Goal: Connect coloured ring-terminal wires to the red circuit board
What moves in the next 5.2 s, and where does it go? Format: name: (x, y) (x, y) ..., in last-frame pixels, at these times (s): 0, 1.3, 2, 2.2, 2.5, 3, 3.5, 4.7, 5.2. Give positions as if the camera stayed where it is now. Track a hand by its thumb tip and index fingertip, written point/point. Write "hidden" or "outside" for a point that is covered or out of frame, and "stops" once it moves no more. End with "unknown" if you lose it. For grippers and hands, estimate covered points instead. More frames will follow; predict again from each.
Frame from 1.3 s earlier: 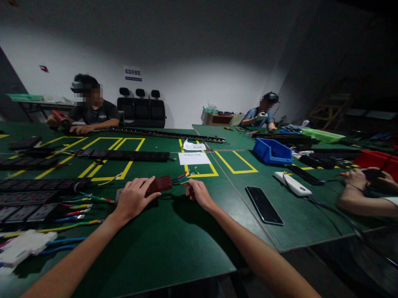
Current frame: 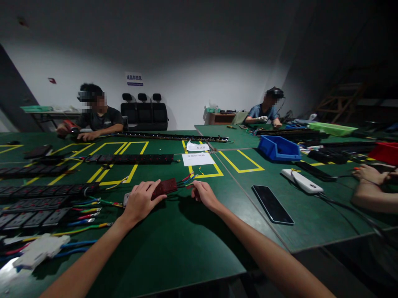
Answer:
left hand: (165, 195)/(160, 181) (165, 194)/(160, 180) (165, 195)/(160, 181) (165, 195)/(160, 180) (165, 195)/(160, 181) (165, 195)/(160, 181) (165, 195)/(160, 181) (166, 198)/(163, 183) (163, 200)/(169, 188)
right hand: (193, 181)/(188, 190) (193, 181)/(188, 191) (193, 181)/(188, 191) (193, 182)/(188, 191) (193, 181)/(188, 191) (193, 182)/(187, 191) (193, 182)/(188, 191) (192, 184)/(192, 199) (192, 184)/(188, 197)

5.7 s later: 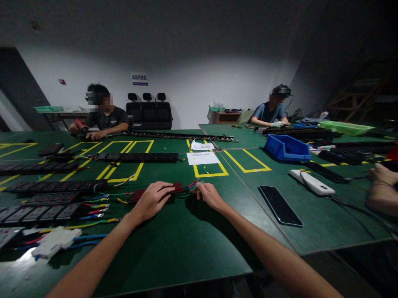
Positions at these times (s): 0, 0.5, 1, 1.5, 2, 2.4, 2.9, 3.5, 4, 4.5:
left hand: (169, 196)/(176, 189) (167, 194)/(176, 188) (170, 195)/(172, 188) (171, 194)/(170, 191) (171, 194)/(169, 192) (171, 193)/(169, 191) (171, 189)/(170, 188) (173, 189)/(168, 191) (173, 189)/(168, 192) (171, 195)/(171, 187)

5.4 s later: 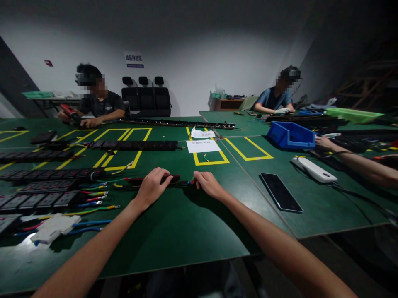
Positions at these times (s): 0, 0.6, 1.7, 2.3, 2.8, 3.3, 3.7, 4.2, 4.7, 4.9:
left hand: (171, 177)/(170, 177) (172, 176)/(170, 179) (169, 184)/(173, 176) (169, 183)/(174, 175) (167, 182)/(171, 176) (166, 179)/(168, 172) (166, 177)/(167, 170) stops
right hand: (195, 171)/(193, 186) (194, 171)/(193, 186) (194, 172)/(192, 186) (194, 172)/(192, 186) (198, 166)/(193, 183) (195, 178)/(198, 182) (192, 182)/(196, 182) (190, 186)/(191, 180) (190, 186)/(191, 180) (192, 182)/(193, 178)

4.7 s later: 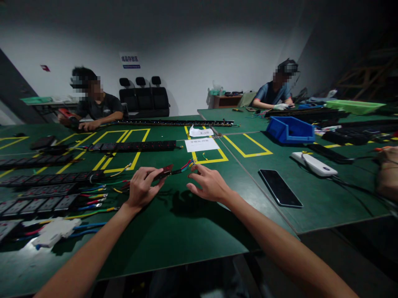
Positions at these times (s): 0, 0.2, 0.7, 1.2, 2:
right hand: (188, 185)/(189, 179) (189, 181)/(191, 178) (197, 170)/(198, 170) (194, 175)/(194, 172) (195, 175)/(200, 182)

